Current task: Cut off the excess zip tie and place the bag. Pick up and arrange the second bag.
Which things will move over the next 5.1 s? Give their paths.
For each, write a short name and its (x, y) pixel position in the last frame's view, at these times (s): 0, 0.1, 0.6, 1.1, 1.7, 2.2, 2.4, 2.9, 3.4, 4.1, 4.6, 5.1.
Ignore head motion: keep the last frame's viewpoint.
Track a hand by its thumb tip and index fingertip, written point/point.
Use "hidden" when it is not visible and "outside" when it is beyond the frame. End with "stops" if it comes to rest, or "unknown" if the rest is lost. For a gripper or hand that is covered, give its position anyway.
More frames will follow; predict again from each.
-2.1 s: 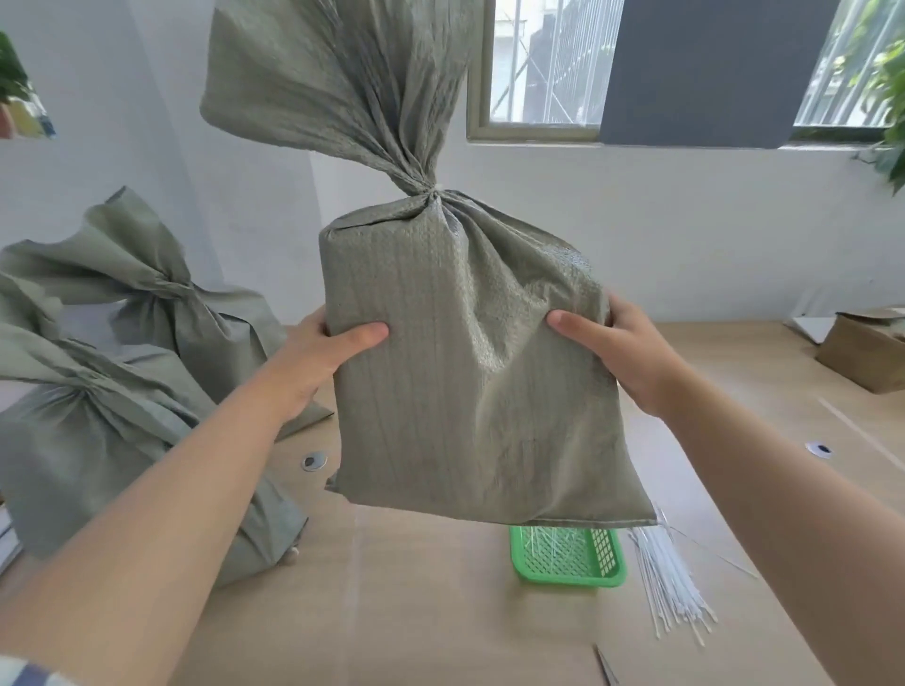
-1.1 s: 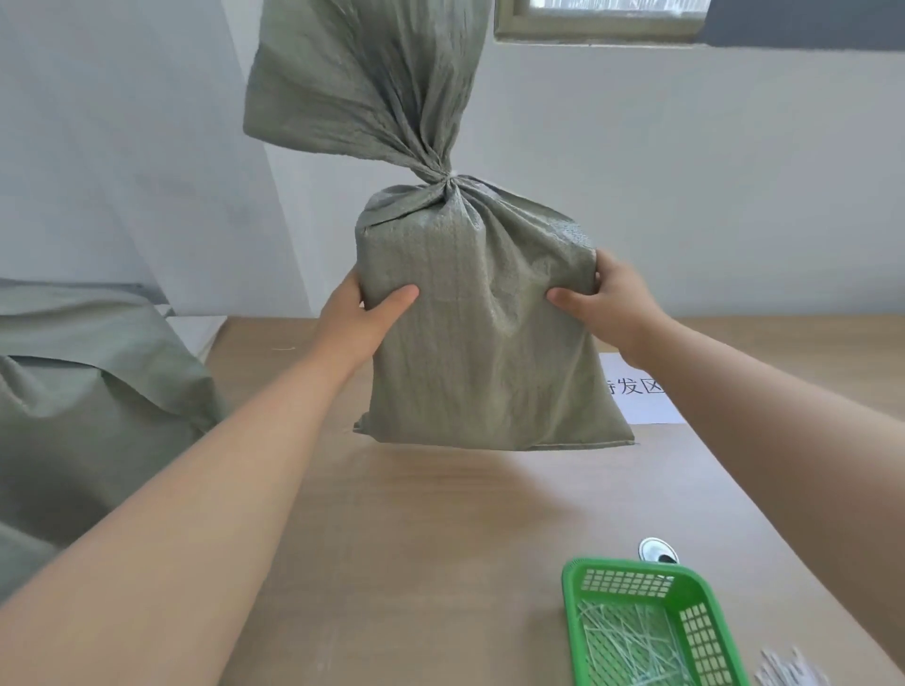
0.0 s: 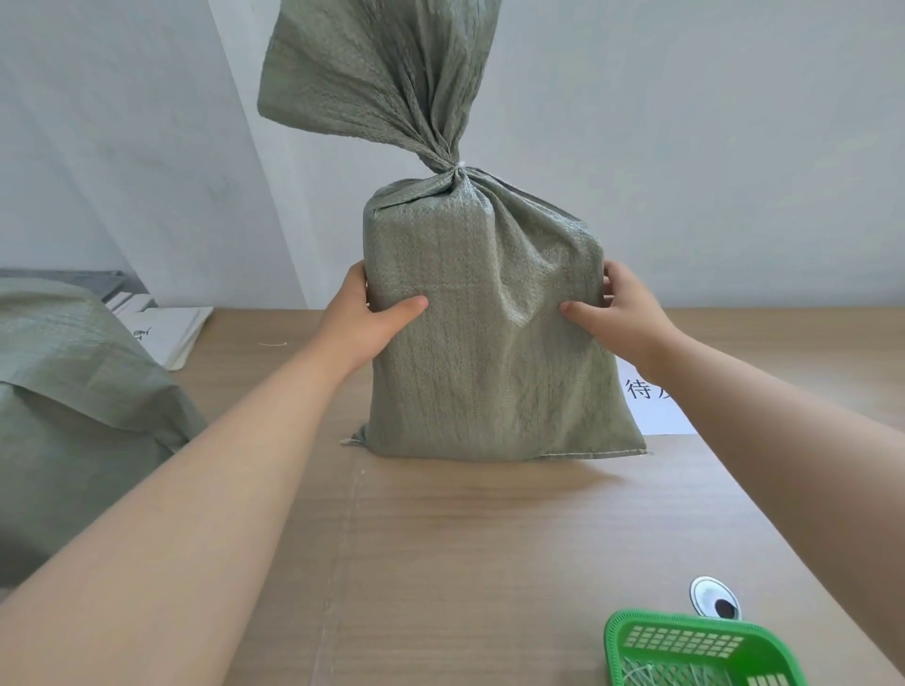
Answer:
left hand: (426, 300)/(388, 267) (426, 303)/(386, 269) (420, 315)/(377, 274) (417, 342)/(345, 285) outside/(164, 520) unknown
right hand: (565, 304)/(575, 272) (565, 305)/(577, 272) (559, 312)/(583, 269) (585, 326)/(636, 256) outside/(720, 452) unknown

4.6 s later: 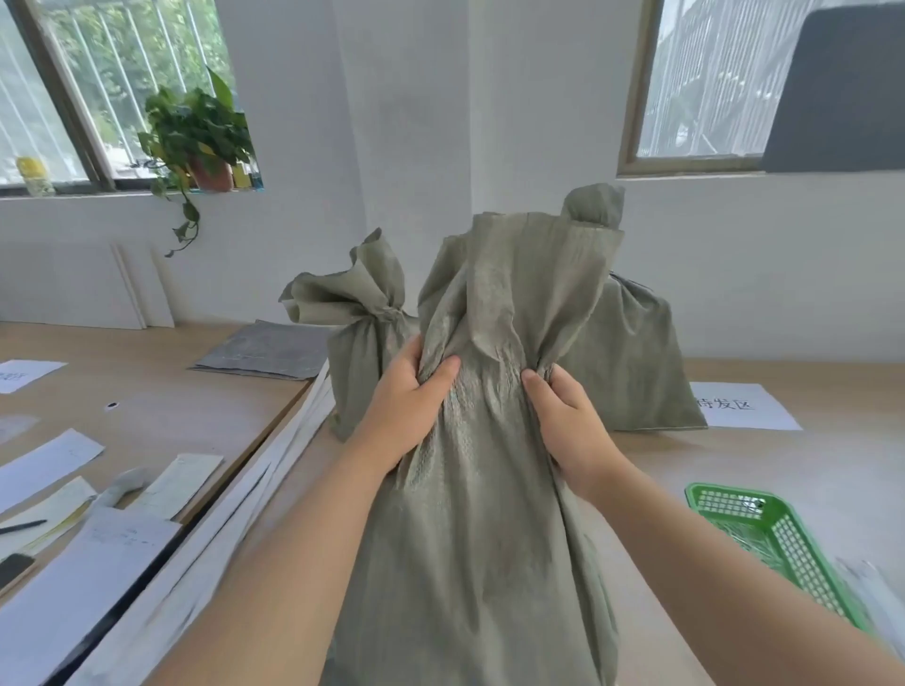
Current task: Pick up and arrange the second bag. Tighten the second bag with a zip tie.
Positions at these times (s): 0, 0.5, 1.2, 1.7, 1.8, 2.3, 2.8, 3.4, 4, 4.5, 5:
gray-green woven sack: (478, 516) (631, 596) (672, 651) (660, 638) (656, 634) (655, 635) (638, 624) (624, 625) (619, 627) stops
left hand: (459, 354)/(458, 332) (702, 418)/(714, 404) (814, 571)/(739, 465) (775, 540)/(770, 512) (794, 550)/(775, 509) (794, 513)/(791, 508) (807, 515)/(818, 535) (819, 497)/(818, 525) (814, 499)/(817, 523) (816, 498)/(813, 524) (806, 499)/(784, 530)
right hand: (524, 372)/(504, 373) (760, 456)/(739, 459) (766, 516)/(727, 492) (764, 472)/(756, 427) (771, 465)/(764, 428) (762, 458)/(759, 435) outside/(904, 501) outside outside outside outside

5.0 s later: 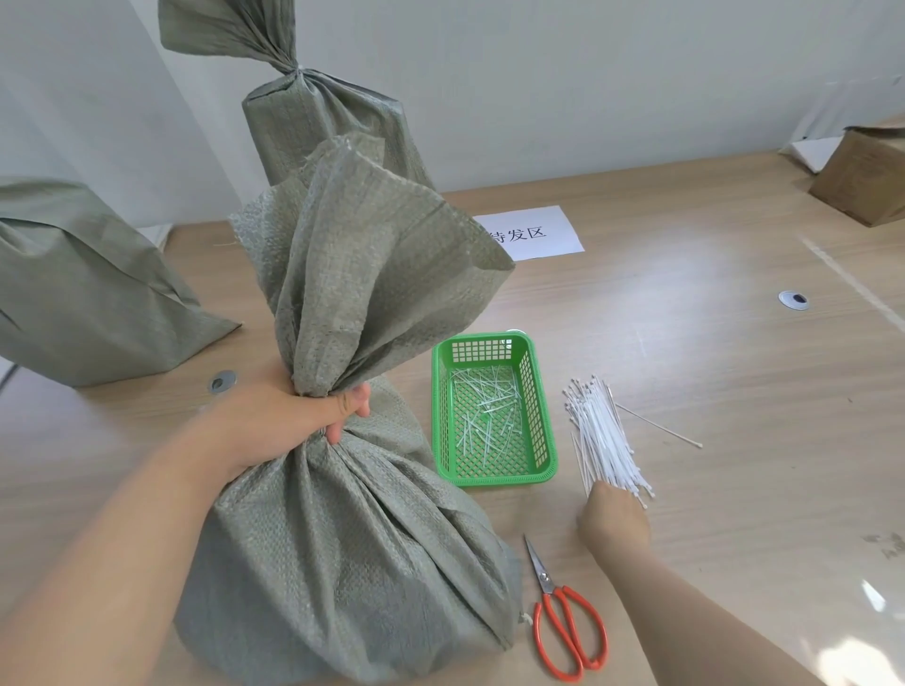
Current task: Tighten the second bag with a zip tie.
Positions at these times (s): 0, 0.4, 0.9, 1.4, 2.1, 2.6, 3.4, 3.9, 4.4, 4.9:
gray-green woven sack: (346, 498) (343, 500) (331, 517) (320, 503) (322, 490) (315, 497) (286, 515) (298, 504) (300, 500) (280, 502)
white zip tie: (580, 464) (574, 461) (567, 404) (451, 390) (229, 364) (213, 366) hidden hidden hidden (301, 421)
left hand: (371, 378)/(354, 419) (373, 380)/(369, 408) (373, 389)/(339, 436) (365, 391)/(336, 433) (365, 385)/(343, 354) (345, 368)/(334, 361) (317, 412)/(267, 403) (306, 406)/(268, 364) (291, 431)/(271, 373) (290, 427)/(305, 393)
right hand: (602, 513)/(595, 507) (599, 513)/(601, 506) (580, 424)/(576, 421) (427, 358)/(417, 356) (388, 374)/(381, 387) (346, 382)/(327, 398) (292, 379)/(271, 384) (303, 412)/(323, 412) (332, 409)/(332, 413) (266, 450)/(294, 441)

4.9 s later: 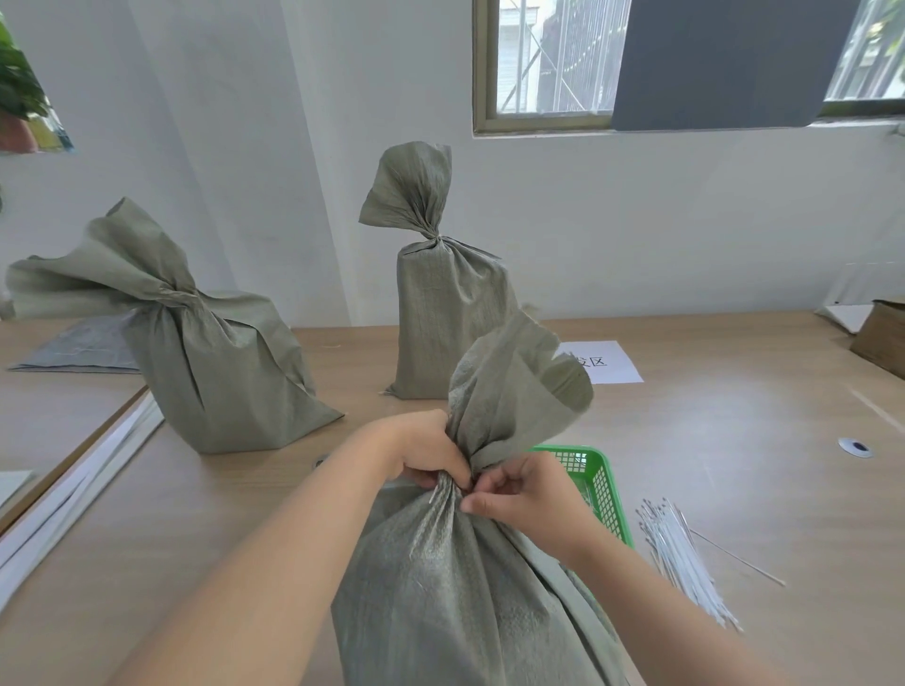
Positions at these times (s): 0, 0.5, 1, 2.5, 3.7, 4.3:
gray-green woven sack: (460, 552) (455, 558) (453, 555) (450, 564) stops
white zip tie: (465, 492) (434, 494) hidden (477, 483) (455, 473) (455, 478)
left hand: (469, 493)/(473, 470) (467, 472)/(487, 460) (452, 471)/(470, 464) (486, 482)/(482, 482) (471, 471)/(455, 482) (467, 482)/(460, 486)
right hand: (457, 507)/(476, 503) (431, 498)/(483, 501) (465, 475)/(478, 495) (484, 500)/(476, 493) (472, 476)/(467, 466) (470, 475)/(471, 467)

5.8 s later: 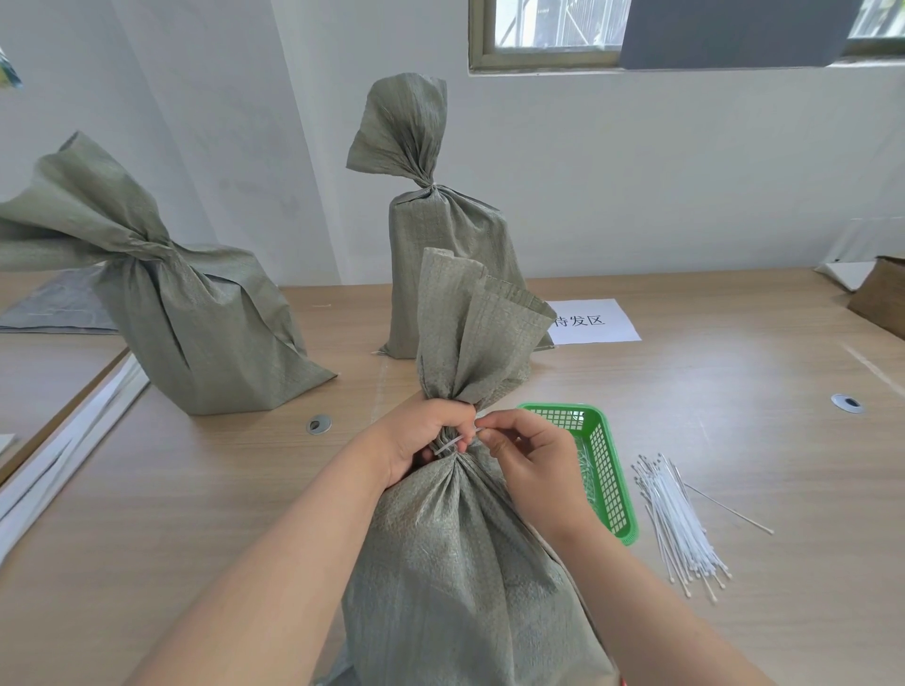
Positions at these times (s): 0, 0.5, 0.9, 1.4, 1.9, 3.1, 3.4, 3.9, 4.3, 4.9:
white zip tie: (457, 440) (455, 441) (455, 442) (455, 443) (457, 444) (469, 451) (472, 452) (485, 450) (493, 445) (484, 450)
left hand: (473, 442)/(468, 442) (475, 438)/(472, 440) (474, 438)/(471, 440) (475, 439)/(472, 440) (479, 438)/(472, 441) (500, 447)/(492, 434) (494, 455)/(491, 440) (492, 453)/(490, 442) (490, 456)/(484, 445) (481, 464)/(470, 453)
right hand: (482, 434)/(476, 426) (481, 430)/(476, 423) (480, 430)/(474, 425) (481, 433)/(475, 427) (481, 433)/(477, 427) (494, 452)/(493, 456) (494, 447)/(491, 460) (486, 440)/(485, 462) (500, 440)/(498, 457) (493, 453)/(490, 458)

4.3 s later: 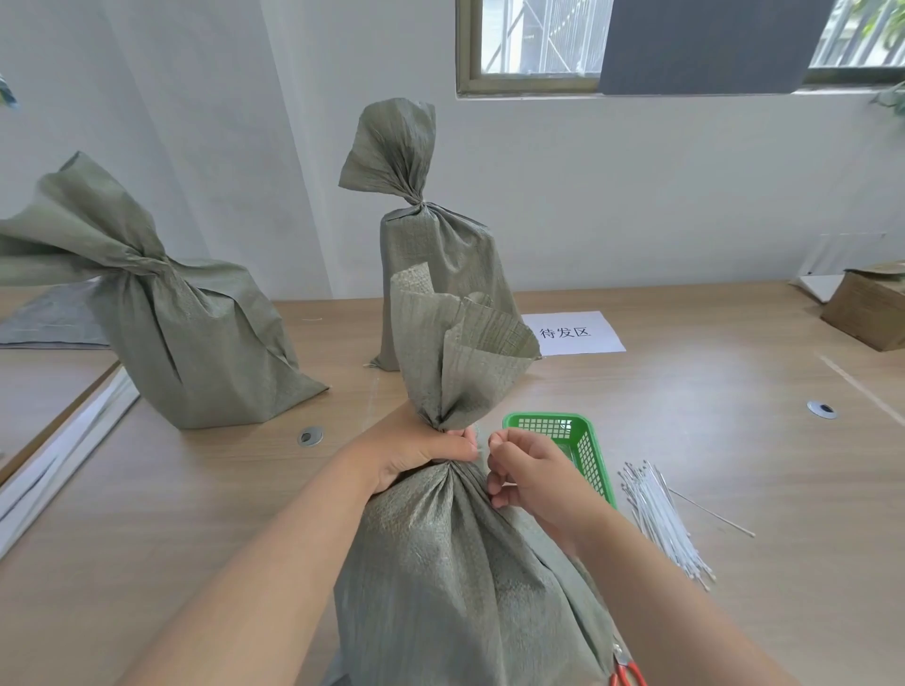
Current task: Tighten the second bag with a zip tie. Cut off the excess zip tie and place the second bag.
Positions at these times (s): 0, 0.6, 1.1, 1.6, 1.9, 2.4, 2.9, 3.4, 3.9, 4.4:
white zip tie: (481, 448) (473, 454) (477, 443) (464, 449) (471, 453) (460, 455) (468, 453) (485, 443) (491, 442) (494, 438)
left hand: (478, 459)/(472, 449) (469, 467)/(459, 456) (462, 459)/(458, 452) (469, 460)/(475, 424) (458, 459)/(453, 455) (458, 462)/(471, 436) (460, 458)/(464, 448) (468, 449)/(466, 434) stops
right hand: (488, 444)/(486, 460) (481, 457)/(479, 461) (502, 438)/(490, 440) (475, 456)/(495, 470) (494, 449)/(516, 462) (470, 458)/(491, 465) (482, 453)/(512, 462) (519, 487)/(523, 451) (612, 603)/(611, 598) (628, 675)/(632, 677)

